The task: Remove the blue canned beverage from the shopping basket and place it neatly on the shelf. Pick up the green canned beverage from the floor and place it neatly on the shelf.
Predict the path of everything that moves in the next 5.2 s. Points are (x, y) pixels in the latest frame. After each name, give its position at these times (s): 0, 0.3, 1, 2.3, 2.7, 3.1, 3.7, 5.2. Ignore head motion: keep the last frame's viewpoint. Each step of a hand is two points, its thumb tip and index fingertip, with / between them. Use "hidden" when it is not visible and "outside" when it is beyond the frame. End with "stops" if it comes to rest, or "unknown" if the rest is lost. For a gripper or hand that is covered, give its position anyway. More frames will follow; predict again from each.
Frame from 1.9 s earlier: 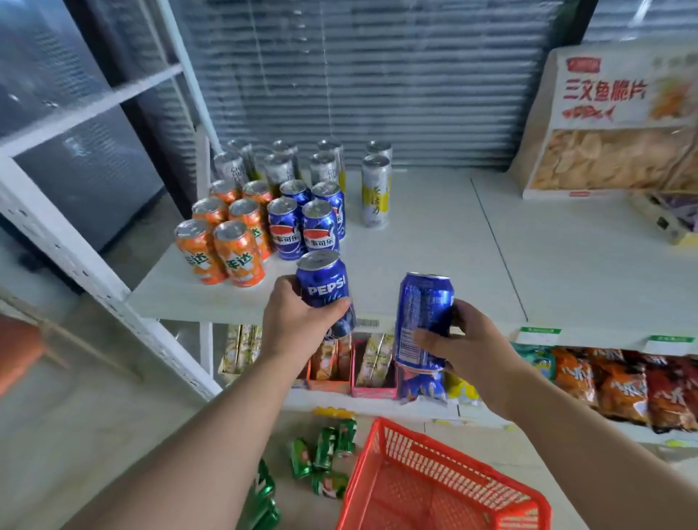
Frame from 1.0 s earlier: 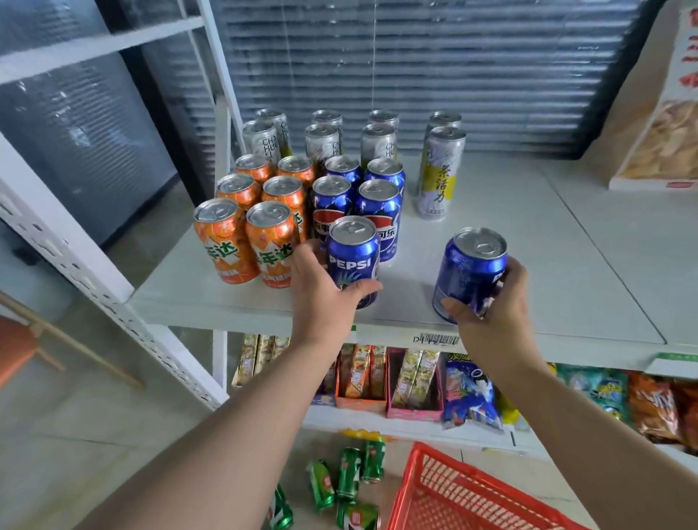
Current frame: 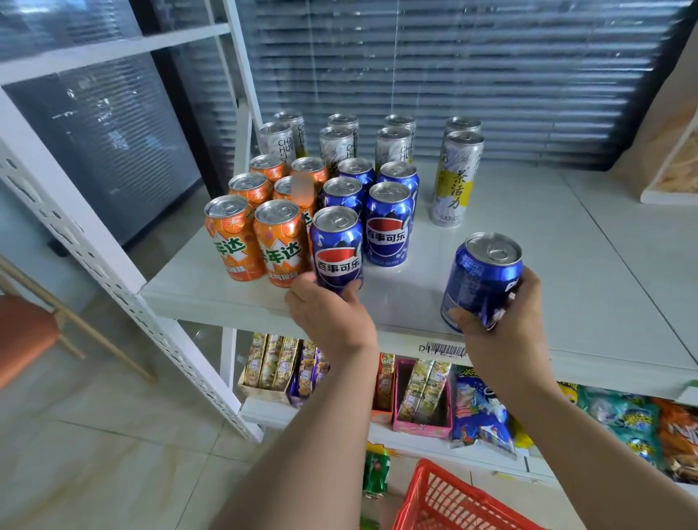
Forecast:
blue Pepsi can: (482, 282) (481, 282) (430, 270) (398, 265) (396, 260) (385, 253) (383, 254) (376, 266)
left hand: (353, 280)/(311, 274) (358, 272)/(311, 270) (344, 276)/(308, 277) (334, 280)/(309, 281) (334, 277)/(310, 279) (332, 278)/(308, 279) (331, 281)/(309, 280) (496, 436)/(474, 432)
right hand: (453, 313)/(496, 261) (452, 312)/(495, 260) (399, 302)/(444, 253) (366, 306)/(419, 249) (384, 298)/(406, 250) (359, 287)/(399, 270) (367, 289)/(398, 267) (638, 503)/(623, 519)

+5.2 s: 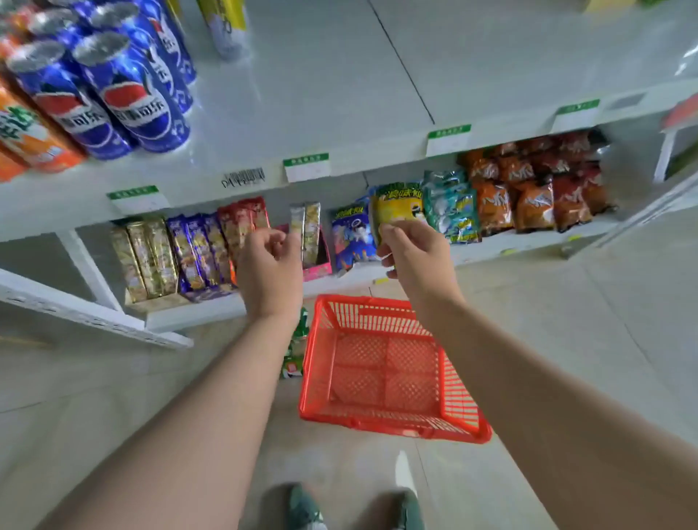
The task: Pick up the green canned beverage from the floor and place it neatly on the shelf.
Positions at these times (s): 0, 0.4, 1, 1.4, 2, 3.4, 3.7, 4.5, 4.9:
green 7up can: hidden (223, 384) (223, 384) (223, 384) (230, 393) (117, 220) (163, 128) (270, 93) (251, 75)
green 7up can: hidden (261, 358) (261, 358) (261, 358) (257, 363) (186, 210) (246, 118) (346, 71) (343, 73)
left hand: (290, 227)/(281, 234) (345, 310)/(338, 321) (240, 344)/(238, 351) (216, 369)/(208, 384) (229, 375)/(226, 385) (105, 158)/(109, 182) (122, 46)/(132, 80) (252, 44)/(249, 52) (255, 63)/(256, 71)
right hand: (385, 231)/(377, 245) (428, 317)/(423, 331) (287, 336)/(282, 346) (251, 352)/(247, 360) (243, 368)/(259, 351) (116, 209)/(175, 163) (185, 104)/(239, 61) (326, 56)/(360, 22) (316, 70)/(373, 13)

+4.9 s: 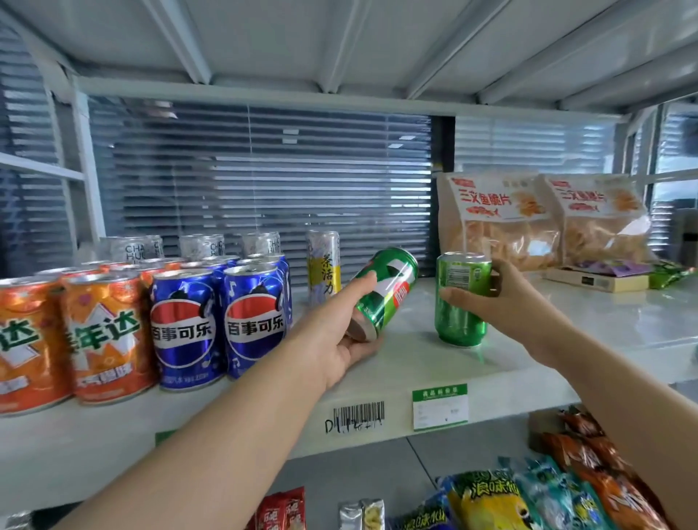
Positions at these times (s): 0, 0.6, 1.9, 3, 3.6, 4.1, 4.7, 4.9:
green 7up can: (380, 292) (389, 302) (347, 285) (322, 283) (322, 286) (322, 288) (312, 289) (312, 289)
green 7up can: (462, 298) (471, 277) (460, 313) (439, 293) (439, 294) (440, 294) (436, 295) (428, 295)
left hand: (385, 283)/(374, 297) (407, 324)/(376, 308) (366, 308)/(327, 298) (333, 303)/(303, 301) (345, 220)/(339, 209) (333, 264)/(309, 252) (321, 263)/(308, 252) (319, 262)/(307, 252)
right hand: (438, 293)/(473, 263) (370, 293)/(407, 263) (445, 320)/(475, 313) (428, 301)/(442, 300) (428, 302)/(439, 302) (429, 303)/(440, 296) (424, 310)/(433, 294) (416, 317)/(427, 290)

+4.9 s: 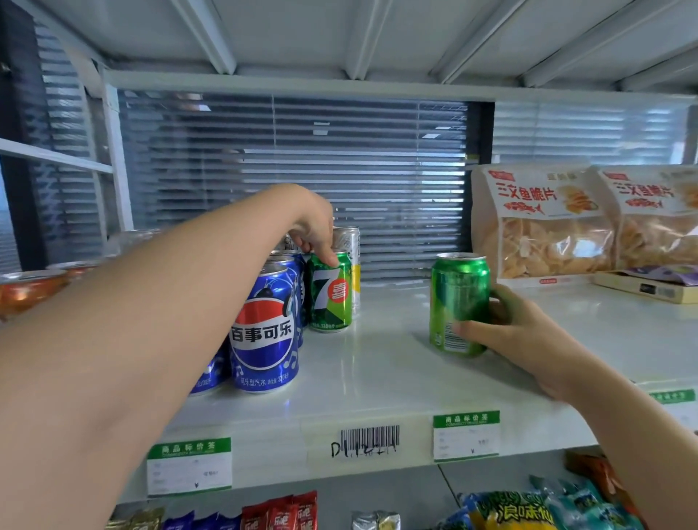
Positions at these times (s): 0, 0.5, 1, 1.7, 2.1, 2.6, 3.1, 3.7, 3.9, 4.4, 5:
green 7up can: (459, 304) (453, 300) (445, 297) (376, 286) stops
left hand: (339, 262)/(327, 251) (338, 264)/(328, 252) (340, 269)/(324, 252) (340, 267)/(325, 250) (339, 268)/(324, 251) (344, 268)/(321, 243) (296, 179)/(279, 180) outside outside outside outside
right hand: (445, 328)/(458, 297) (447, 334)/(476, 292) (445, 320)/(473, 298) (375, 302)/(377, 291) (375, 307)/(378, 291) (376, 270)/(385, 276) (342, 156)/(336, 182) outside outside outside outside

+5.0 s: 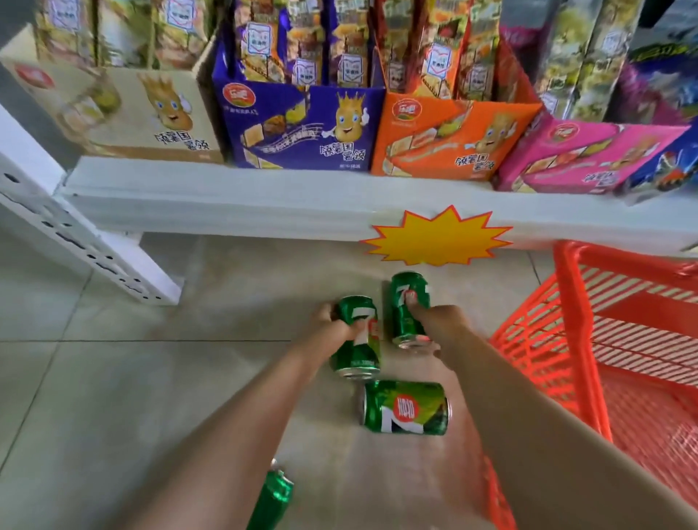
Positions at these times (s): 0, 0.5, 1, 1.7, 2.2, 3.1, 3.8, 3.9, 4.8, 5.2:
green 7up can: (356, 335) (330, 353) (220, 386) hidden hidden hidden hidden hidden hidden hidden
green 7up can: (411, 310) (401, 323) (357, 334) hidden hidden hidden hidden hidden hidden hidden
left hand: (367, 322)/(355, 313) (348, 337)/(329, 335) (266, 341)/(241, 298) unknown
right hand: (406, 295)/(416, 320) (391, 317)/(405, 327) (347, 317)/(346, 328) unknown

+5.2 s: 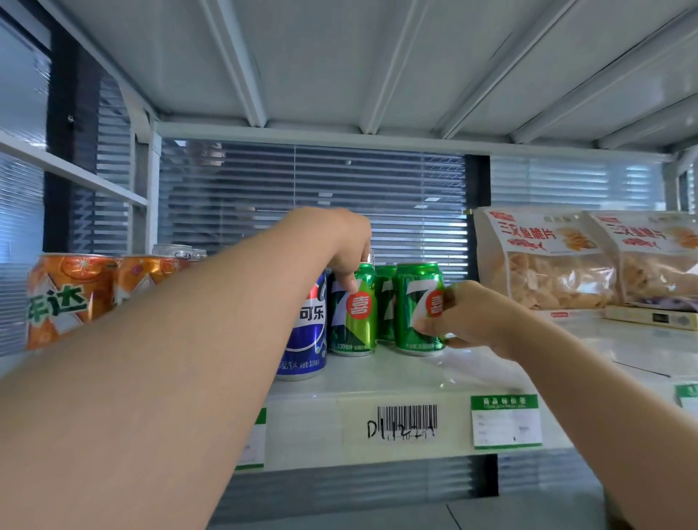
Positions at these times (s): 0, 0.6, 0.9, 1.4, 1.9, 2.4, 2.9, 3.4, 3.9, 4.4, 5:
green 7up can: (419, 308) (403, 308) stops
left hand: (360, 289)/(365, 263) (362, 286)/(361, 262) (361, 289)/(362, 259) (356, 228)/(353, 213) (221, 303)/(230, 285) outside unknown
right hand: (412, 329)/(426, 320) (398, 324)/(407, 326) (395, 326)/(401, 315) (438, 223)/(435, 267) (338, 315)/(310, 350) outside outside unknown

